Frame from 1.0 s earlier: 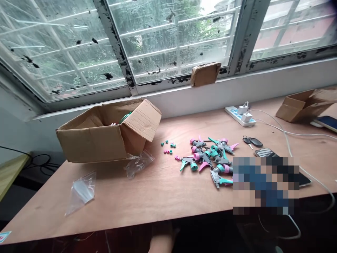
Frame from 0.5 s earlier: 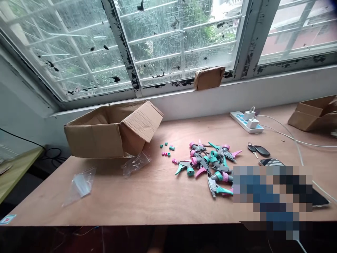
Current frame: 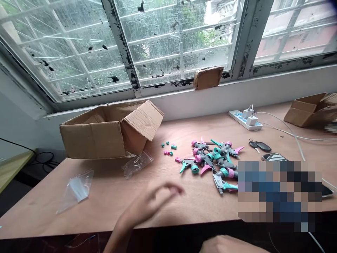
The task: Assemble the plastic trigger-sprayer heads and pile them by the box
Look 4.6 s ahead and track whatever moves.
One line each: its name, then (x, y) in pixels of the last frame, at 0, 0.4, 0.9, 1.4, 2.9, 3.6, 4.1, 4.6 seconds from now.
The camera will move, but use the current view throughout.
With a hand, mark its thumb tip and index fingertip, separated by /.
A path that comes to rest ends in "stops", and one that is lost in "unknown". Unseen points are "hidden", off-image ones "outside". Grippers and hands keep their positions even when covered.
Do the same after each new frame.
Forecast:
teal and grey trigger-sprayer head: (190, 164) (190, 164) (190, 164) (190, 164) (185, 184) (181, 181) (183, 186) (182, 185)
small teal nozzle cap: (171, 153) hidden hidden hidden (200, 176) (195, 184) (193, 182) (192, 183)
left hand: (173, 191)/(178, 190) (174, 157)/(180, 154) (183, 161)/(184, 157) (185, 179)/(189, 171) (175, 177)/(182, 177) (181, 175)/(181, 187) (187, 181)/(187, 196) (185, 179)/(182, 193)
right hand: outside (189, 195)/(187, 202) (196, 186)/(189, 187) (193, 185)/(193, 191) (201, 178)/(198, 176) (194, 190)/(193, 186) (196, 182)/(194, 186) (195, 182)/(195, 197)

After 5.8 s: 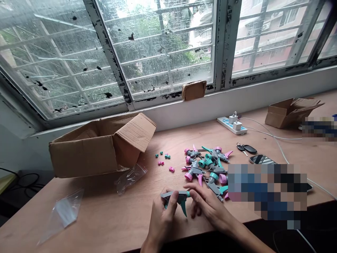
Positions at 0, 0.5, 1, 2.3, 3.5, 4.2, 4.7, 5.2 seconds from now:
left hand: (177, 192)/(177, 204) (177, 193)/(178, 204) (178, 193)/(179, 205) (179, 190)/(179, 206) (179, 190)/(177, 205) (183, 196)/(180, 208) (177, 192)/(177, 204) (179, 193)/(178, 208)
right hand: (188, 192)/(186, 197) (187, 195)/(186, 193) (188, 192)/(188, 206) (190, 193)/(193, 205) (188, 198)/(188, 194) (192, 193)/(194, 202) (188, 201)/(186, 195) (191, 198)/(188, 197)

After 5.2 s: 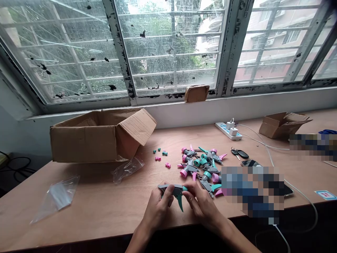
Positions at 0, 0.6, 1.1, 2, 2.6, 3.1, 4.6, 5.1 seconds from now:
teal and grey trigger-sprayer head: (174, 190) (174, 191) (173, 190) (176, 191) (181, 199) (184, 208) (183, 205) (138, 171)
small teal nozzle cap: (185, 189) (184, 190) (183, 189) (189, 194) (194, 198) (200, 209) hidden (147, 163)
left hand: (174, 185)/(172, 199) (173, 184)/(172, 197) (173, 182)/(170, 199) (177, 189)/(176, 198) (179, 188)/(178, 208) (181, 193)/(180, 212) (189, 209)/(185, 213) (139, 171)/(140, 173)
right hand: (185, 191)/(182, 190) (185, 189)/(185, 199) (183, 193)/(181, 189) (188, 185)/(188, 197) (194, 201)/(192, 209) (201, 214)/(198, 213) (192, 188)/(202, 208) (181, 191)/(190, 203)

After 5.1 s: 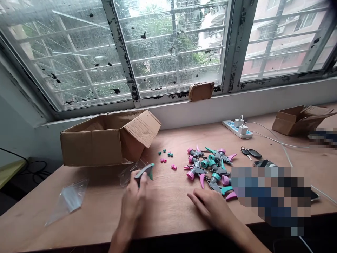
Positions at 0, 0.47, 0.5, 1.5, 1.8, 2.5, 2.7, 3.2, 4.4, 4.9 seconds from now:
teal and grey trigger-sprayer head: (143, 174) (130, 184) (130, 184) (131, 181) stops
small teal nozzle cap: (152, 165) (135, 176) (134, 175) (135, 172) stops
pink and grey trigger-sprayer head: (198, 171) (198, 171) (198, 171) (198, 171) (198, 171) (189, 175) (187, 178) (187, 180) (184, 197) (188, 197)
small pink nozzle cap: (175, 168) (175, 168) (175, 168) (177, 169) (181, 185) (181, 186) (182, 187) hidden (192, 190) (193, 187)
left hand: (145, 174)/(146, 175) (129, 191)/(133, 180) (129, 191)/(132, 180) (180, 181)/(181, 173) (179, 193)/(184, 190) (181, 190)/(185, 185) (182, 189)/(184, 185) (188, 198)/(193, 184) (179, 187)/(182, 194) (186, 205)/(194, 190)
right hand: (189, 194)/(199, 206) (189, 196)/(196, 207) (189, 196)/(196, 207) (188, 195)/(193, 203) (189, 194)/(192, 200) (190, 197)/(181, 183) (190, 199)/(180, 182) (192, 195)/(184, 187) (192, 191)/(188, 190) (194, 189)/(191, 187)

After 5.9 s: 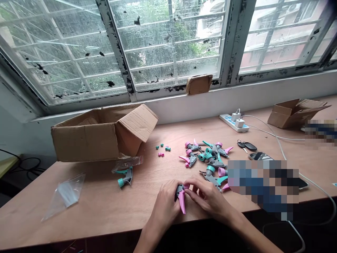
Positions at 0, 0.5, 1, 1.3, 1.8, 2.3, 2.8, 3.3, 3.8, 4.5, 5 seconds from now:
right hand: (187, 191)/(183, 188) (190, 184)/(193, 198) (189, 191)/(182, 189) (186, 189)/(185, 192) (186, 196)/(178, 183) (188, 189)/(181, 178) (189, 190)/(183, 184) (190, 190)/(181, 183) (192, 190)/(182, 190) (190, 189)/(182, 186) (187, 188)/(190, 197)

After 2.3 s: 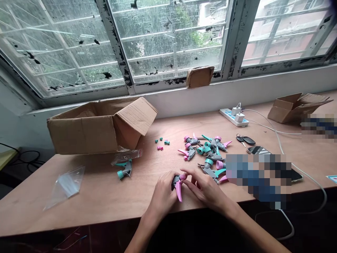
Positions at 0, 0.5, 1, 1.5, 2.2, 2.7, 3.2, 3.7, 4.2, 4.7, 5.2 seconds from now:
right hand: (185, 181)/(179, 171) (186, 182)/(181, 176) (188, 182)/(179, 176) (189, 182)/(179, 182) (187, 181)/(179, 178) (185, 180)/(187, 189) (186, 182)/(180, 178) (185, 180)/(186, 185) (186, 183)/(180, 181) (187, 181)/(180, 180) (184, 180)/(185, 184)

